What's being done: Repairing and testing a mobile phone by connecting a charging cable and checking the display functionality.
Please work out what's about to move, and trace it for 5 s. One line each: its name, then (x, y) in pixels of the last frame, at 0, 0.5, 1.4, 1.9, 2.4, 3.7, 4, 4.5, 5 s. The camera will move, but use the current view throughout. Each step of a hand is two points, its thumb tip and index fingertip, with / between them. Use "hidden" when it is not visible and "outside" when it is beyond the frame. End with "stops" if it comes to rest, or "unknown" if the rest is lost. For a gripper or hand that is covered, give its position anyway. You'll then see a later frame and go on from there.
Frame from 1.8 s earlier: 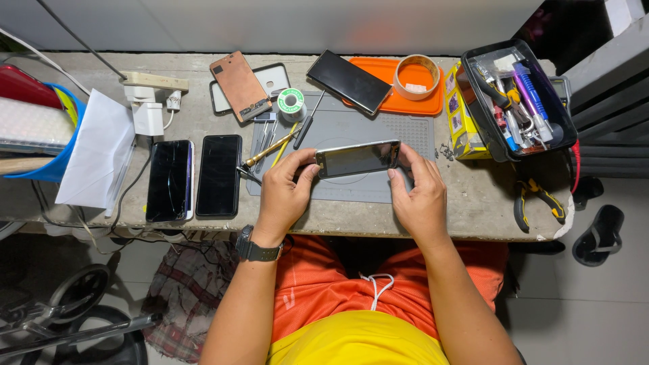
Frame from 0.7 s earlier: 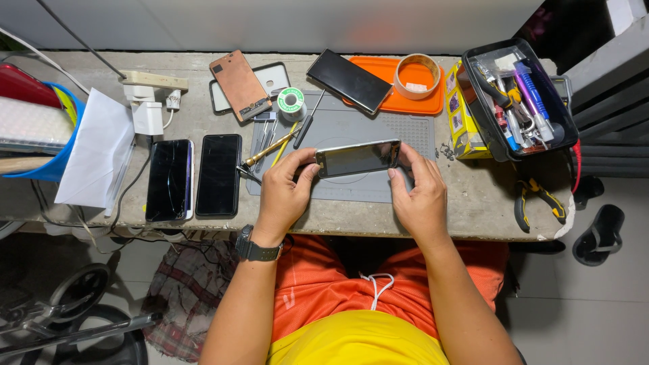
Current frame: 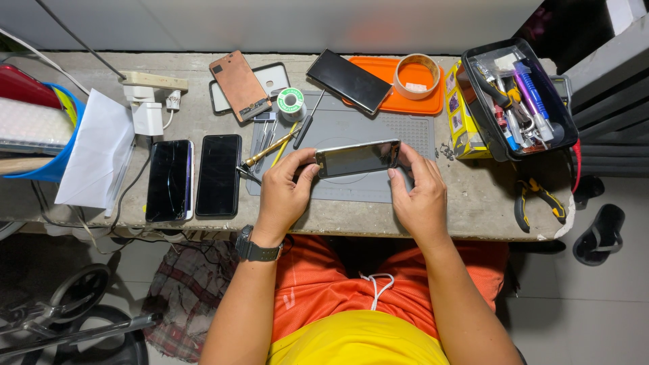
right hand: (393, 170)/(402, 145) (393, 171)/(402, 146) (393, 170)/(402, 145) (393, 170)/(402, 145) (393, 170)/(402, 145) (403, 148)/(397, 133) (395, 139)/(388, 134) (401, 139)/(393, 136) (403, 140)/(393, 136)

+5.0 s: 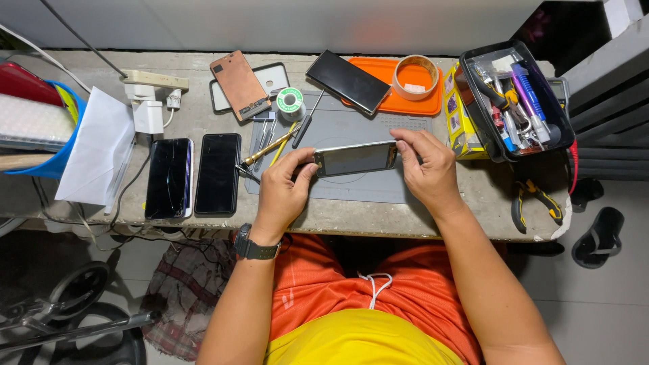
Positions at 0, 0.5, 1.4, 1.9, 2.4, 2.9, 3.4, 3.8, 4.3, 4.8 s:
left hand: (313, 164)/(317, 151) (311, 164)/(325, 149) (314, 172)/(325, 156) (315, 171)/(325, 157) (317, 171)/(324, 156) (315, 171)/(325, 157) (314, 166)/(324, 146) (311, 161)/(323, 140) (312, 158)/(323, 137) (310, 159)/(322, 135)
right hand: (401, 138)/(390, 135) (401, 141)/(389, 139) (405, 148)/(393, 148) (404, 149)/(392, 150) (404, 149)/(392, 150) (402, 149)/(391, 149) (403, 143)/(390, 140) (402, 140)/(389, 134) (381, 163)/(387, 125) (372, 167)/(368, 136)

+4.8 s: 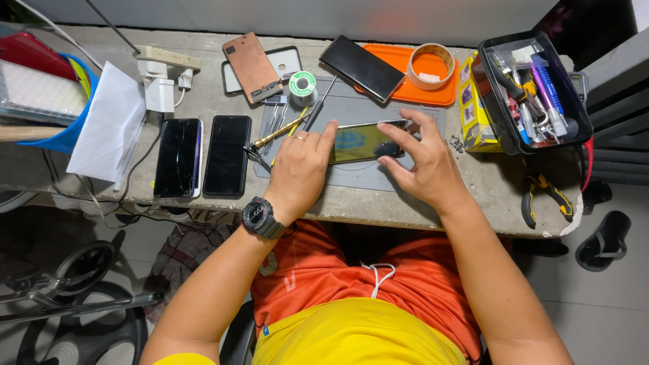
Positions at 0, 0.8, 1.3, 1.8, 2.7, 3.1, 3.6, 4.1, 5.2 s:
left hand: (320, 146)/(333, 122) (321, 145)/(333, 121) (324, 163)/(332, 121) (339, 166)/(331, 122) (340, 168)/(332, 126) (343, 171)/(329, 131) stops
right hand: (382, 157)/(380, 125) (381, 155)/(372, 131) (381, 153)/(371, 134) (381, 153)/(371, 142) (380, 154)/(371, 133) (382, 152)/(381, 128) (385, 172)/(379, 161) (385, 175)/(372, 163) (381, 173)/(370, 155)

